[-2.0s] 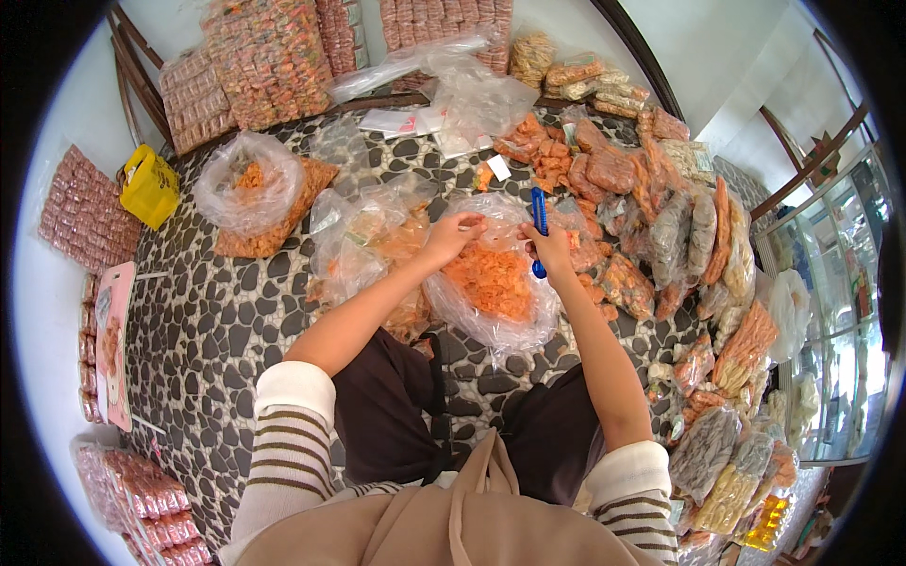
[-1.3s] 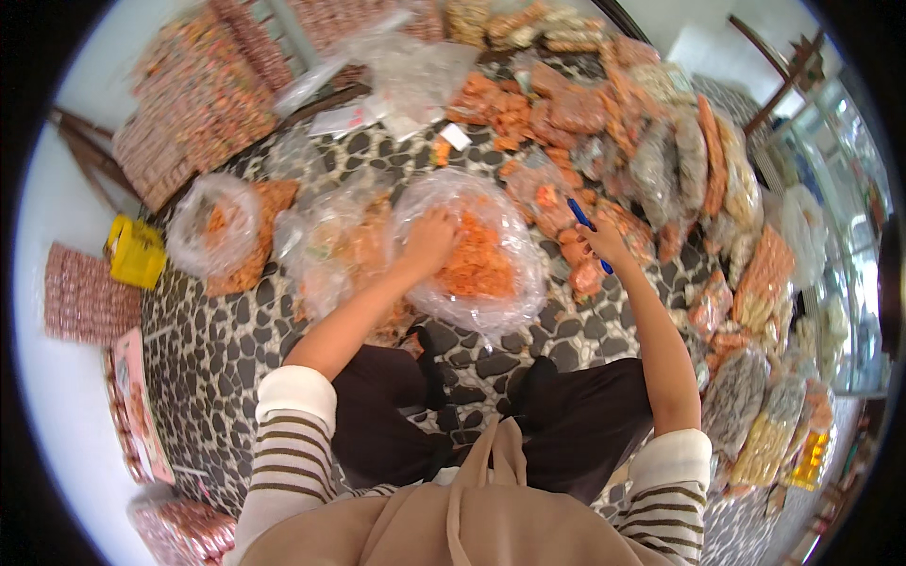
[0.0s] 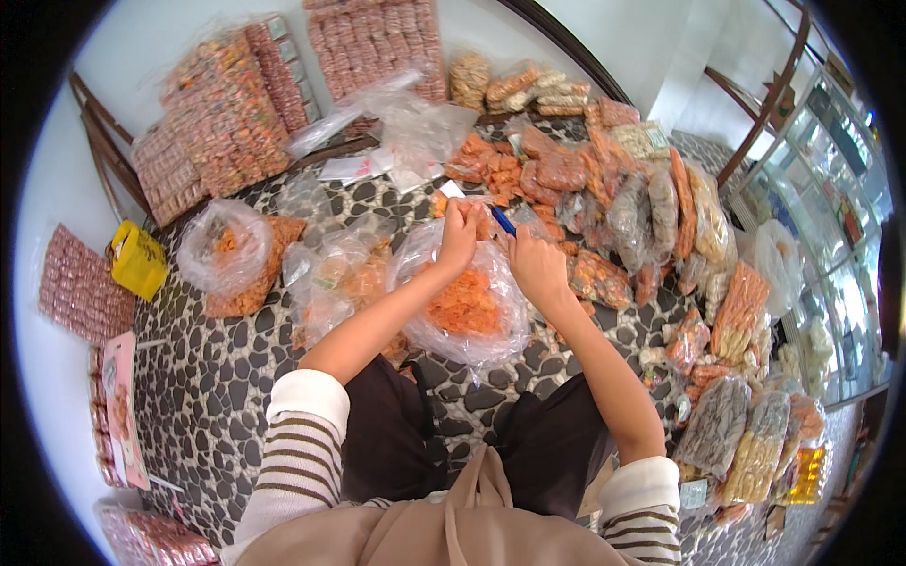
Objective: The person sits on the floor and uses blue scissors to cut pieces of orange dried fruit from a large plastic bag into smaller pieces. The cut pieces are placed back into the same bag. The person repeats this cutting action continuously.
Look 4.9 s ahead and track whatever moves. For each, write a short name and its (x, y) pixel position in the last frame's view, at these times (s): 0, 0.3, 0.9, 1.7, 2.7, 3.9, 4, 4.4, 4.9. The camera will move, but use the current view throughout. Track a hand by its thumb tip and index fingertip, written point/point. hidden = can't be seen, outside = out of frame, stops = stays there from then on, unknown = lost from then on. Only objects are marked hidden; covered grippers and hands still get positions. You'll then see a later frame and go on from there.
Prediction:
blue utility knife: (505, 225) (497, 271) (514, 224) (528, 225) (478, 242) (602, 320) (605, 334) (592, 315) (536, 238)
small clear packet of orange snacks: (477, 221) (438, 203) (480, 242) (497, 264) (447, 265) hidden hidden hidden hidden
small clear packet of orange snacks: hidden hidden hidden hidden hidden (562, 320) (562, 320) (557, 318) (501, 230)
left hand: (477, 202)/(471, 209) (433, 190)/(435, 195) (474, 220)/(479, 219) (482, 277)/(485, 266) (428, 249)/(432, 262) (545, 318)/(550, 304) (556, 327)/(557, 311) (561, 318)/(554, 306) (498, 207)/(497, 212)
right hand: (509, 238)/(522, 242) (501, 269)/(511, 271) (497, 234)/(504, 240) (518, 242)/(529, 243) (459, 250)/(466, 257) (596, 322)/(600, 313) (597, 341)/(607, 324) (592, 325)/(592, 315) (553, 263)/(550, 234)

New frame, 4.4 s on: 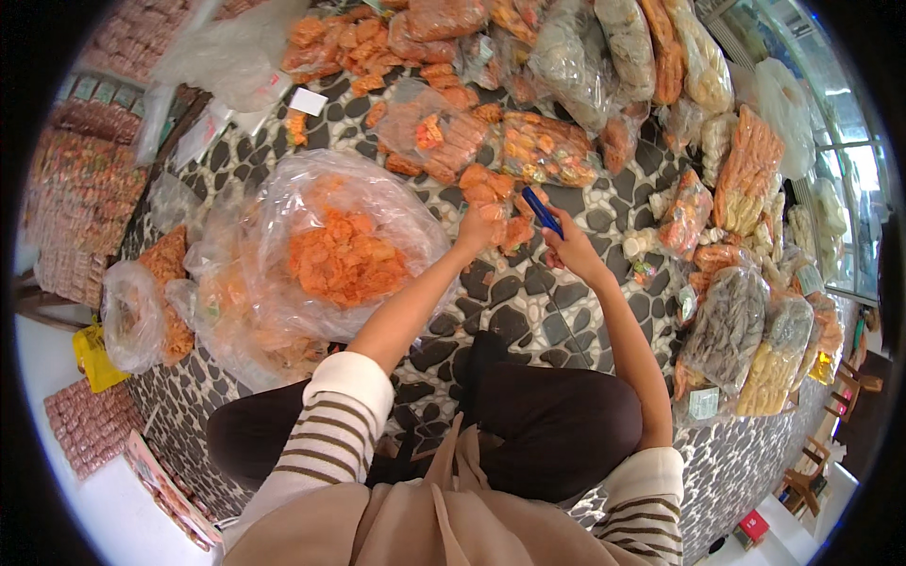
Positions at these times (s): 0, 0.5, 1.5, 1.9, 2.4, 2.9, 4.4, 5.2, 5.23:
blue utility knife: (544, 215) (357, 205) (325, 198) (336, 206) (334, 232) (368, 180) (275, 218) (314, 232) (316, 229)
small clear packet of orange snacks: (495, 224) (318, 188) (284, 254) (290, 285) (289, 305) (331, 276) (258, 258) (269, 259) (268, 259)
left hand: (503, 218)/(489, 200) (305, 146)/(316, 147) (273, 204)/(279, 190) (289, 263)/(286, 258) (315, 312)/(304, 301) (334, 289)/(320, 280) (262, 242)/(278, 228) (282, 249)/(281, 233) (273, 251)/(267, 235)
right hand: (545, 232)/(543, 212) (408, 239)/(380, 186) (307, 227)/(319, 228) (320, 235)/(334, 234) (326, 261)/(340, 260) (366, 212)/(391, 206) (276, 250)/(287, 239) (307, 251)/(314, 244) (306, 248)/(313, 239)

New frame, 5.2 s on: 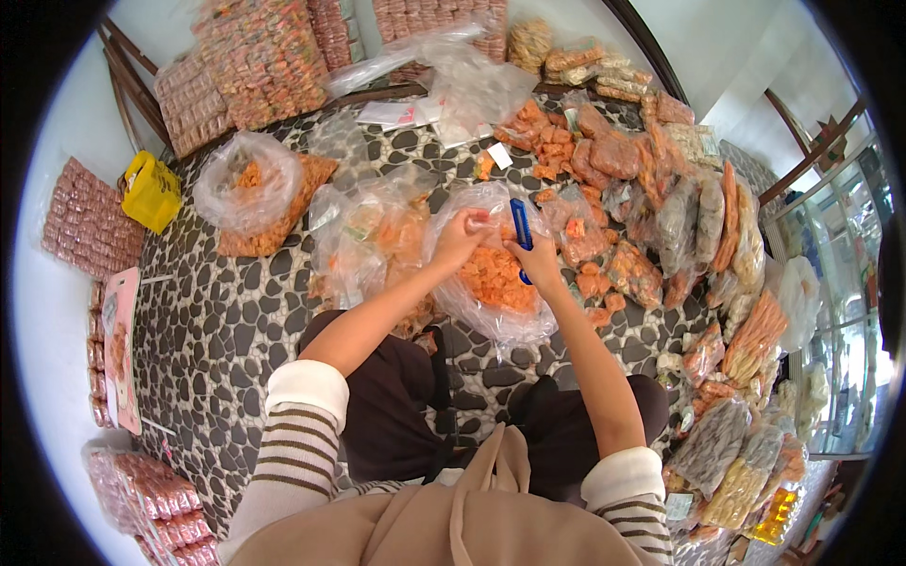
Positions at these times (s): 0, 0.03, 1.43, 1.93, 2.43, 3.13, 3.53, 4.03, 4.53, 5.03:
blue utility knife: (522, 232) (523, 232) (625, 280) (565, 215) (581, 227) (582, 218) (574, 222) (570, 226) (572, 224) (568, 235)
small clear packet of orange snacks: hidden hidden (599, 281) (531, 211) (526, 202) (554, 227) (548, 237) (551, 245) (551, 251) (535, 246)
left hand: (491, 228)/(484, 219) (483, 224)/(475, 214) (604, 269)/(601, 265) (538, 185)/(533, 183) (528, 173)/(525, 171) (547, 222)/(555, 213) (529, 230)/(545, 227) (535, 241)/(540, 237) (533, 258)/(537, 249) (525, 236)/(521, 231)
right hand: (511, 240)/(513, 239) (511, 238)/(513, 237) (613, 284)/(615, 285) (572, 232)/(585, 235) (574, 239)/(581, 245) (563, 225)/(567, 229) (560, 231)/(566, 236) (554, 236)/(566, 239) (568, 244)/(577, 244) (554, 240)/(556, 244)

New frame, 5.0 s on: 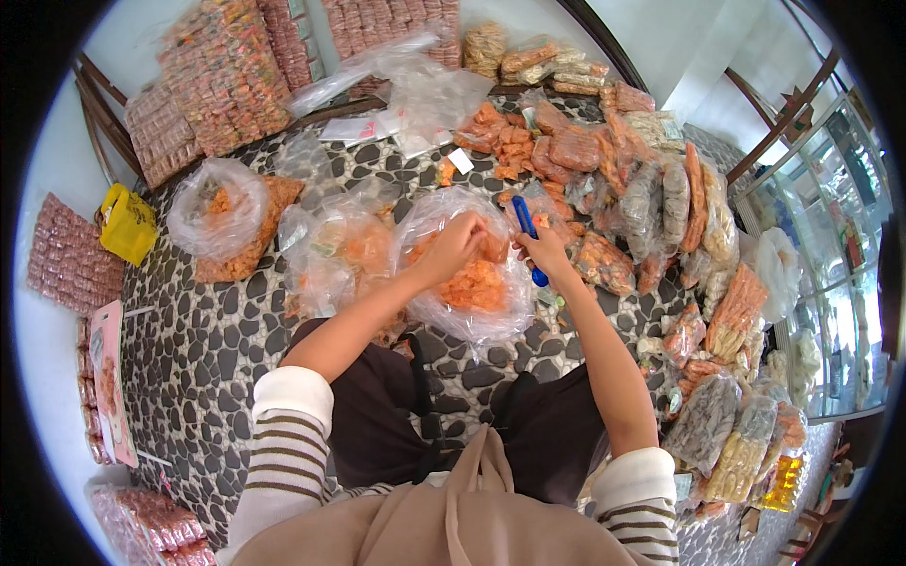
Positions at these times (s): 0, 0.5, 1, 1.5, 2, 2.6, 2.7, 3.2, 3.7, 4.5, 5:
blue utility knife: (528, 231) (482, 218) (491, 230) (493, 229) (536, 248) (577, 318) (577, 308) (567, 223) (523, 207) stops
small clear packet of orange snacks: (495, 245) (455, 242) (456, 232) (458, 232) hidden hidden hidden hidden hidden hidden hidden
small clear packet of orange snacks: hidden hidden hidden hidden hidden (554, 278) (554, 278) (524, 214) (475, 179) (482, 206) (488, 218)
left hand: (484, 236)/(480, 231) (449, 226)/(452, 231) (444, 233)/(440, 228) (446, 240)/(439, 237) (391, 228)/(383, 221) (555, 281)/(561, 261) (553, 281)/(556, 264) (526, 201)/(526, 204) (470, 156)/(477, 160) (477, 183)/(480, 188) (473, 218)/(480, 206)
right hand: (515, 238)/(517, 242) (471, 238)/(479, 234) (471, 225)/(472, 232) (472, 231)/(475, 238) (523, 247)/(524, 251) (580, 323)/(578, 324) (578, 314)/(577, 315) (573, 242)/(571, 220) (539, 237)/(538, 207) (495, 206)/(497, 209) (499, 209)/(500, 212)

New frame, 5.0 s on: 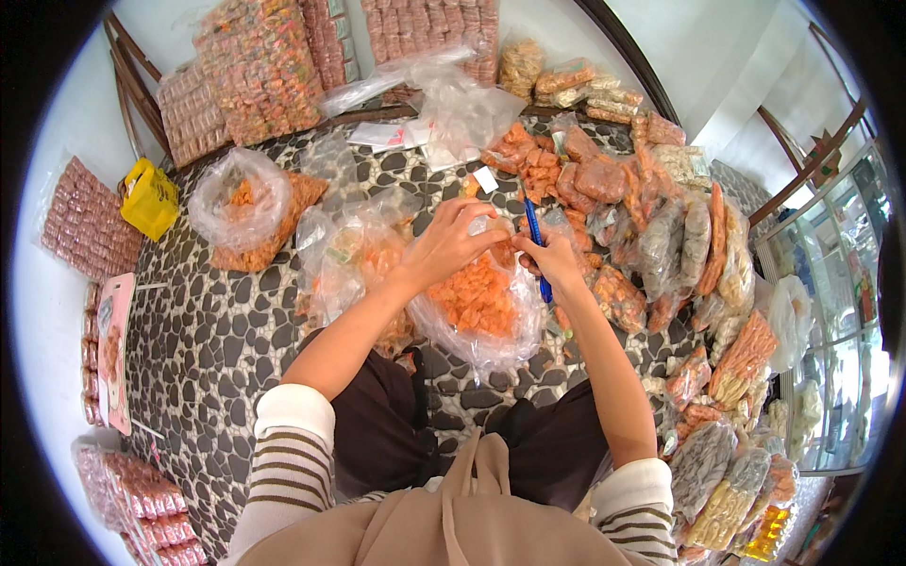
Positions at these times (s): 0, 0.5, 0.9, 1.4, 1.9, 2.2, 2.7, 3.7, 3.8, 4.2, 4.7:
blue utility knife: (537, 239) (524, 234) (532, 251) (526, 265) (522, 239) (527, 245) (495, 255) (503, 257) (519, 265) (603, 333) (582, 333)
small clear packet of orange snacks: (503, 248) (501, 259) (496, 275) (496, 270) (500, 269) (498, 270) (473, 270) (373, 232) hidden hidden hidden
left hand: (487, 246)/(495, 235) (493, 272)/(494, 259) (493, 281)/(497, 272) (493, 270)/(494, 257) (506, 277)/(500, 266) (500, 280)/(495, 272) (458, 250)/(467, 252) (406, 237)/(379, 224) (403, 239)/(375, 227) (571, 322)/(568, 311) (565, 328)/(557, 304)
right hand: (515, 239)/(516, 242) (517, 249)/(525, 252) (512, 252)/(518, 259) (507, 261)/(510, 267) (519, 251)/(527, 248) (520, 265)/(529, 262) (484, 267)/(498, 262) (491, 251)/(489, 255) (511, 259)/(507, 263) (595, 334)/(596, 340) (571, 327)/(575, 327)

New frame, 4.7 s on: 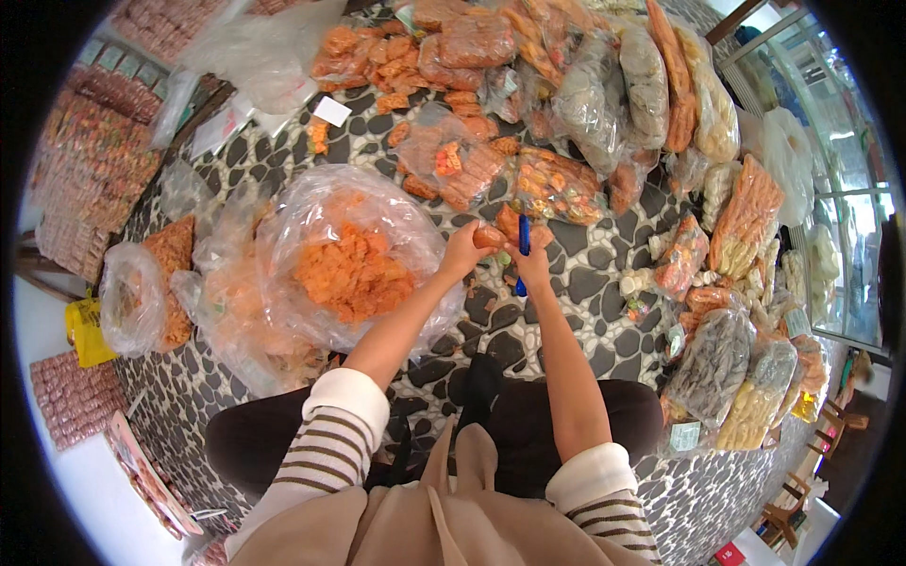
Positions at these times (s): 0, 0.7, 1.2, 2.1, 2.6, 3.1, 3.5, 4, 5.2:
blue utility knife: (524, 246) (366, 223) (346, 234) (376, 204) (401, 205) (414, 186) (380, 239) (330, 233) (348, 235)
small clear packet of orange snacks: (490, 238) (297, 251) (270, 267) (328, 274) (353, 276) (367, 277) (312, 271) (315, 282) (309, 265)
left hand: (497, 250)/(478, 222) (296, 197)/(290, 202) (275, 216)/(267, 218) (324, 234)/(322, 227) (362, 268)/(349, 253) (371, 293)/(354, 279) (291, 237)/(311, 234) (293, 251)/(313, 243) (311, 267)/(294, 232)
right hand: (506, 244)/(512, 241) (375, 246)/(384, 225) (361, 254)/(376, 242) (362, 236)/(379, 226) (381, 227)/(393, 211) (404, 212)/(420, 200) (351, 248)/(362, 235) (328, 261)/(343, 256) (328, 239)/(335, 242)

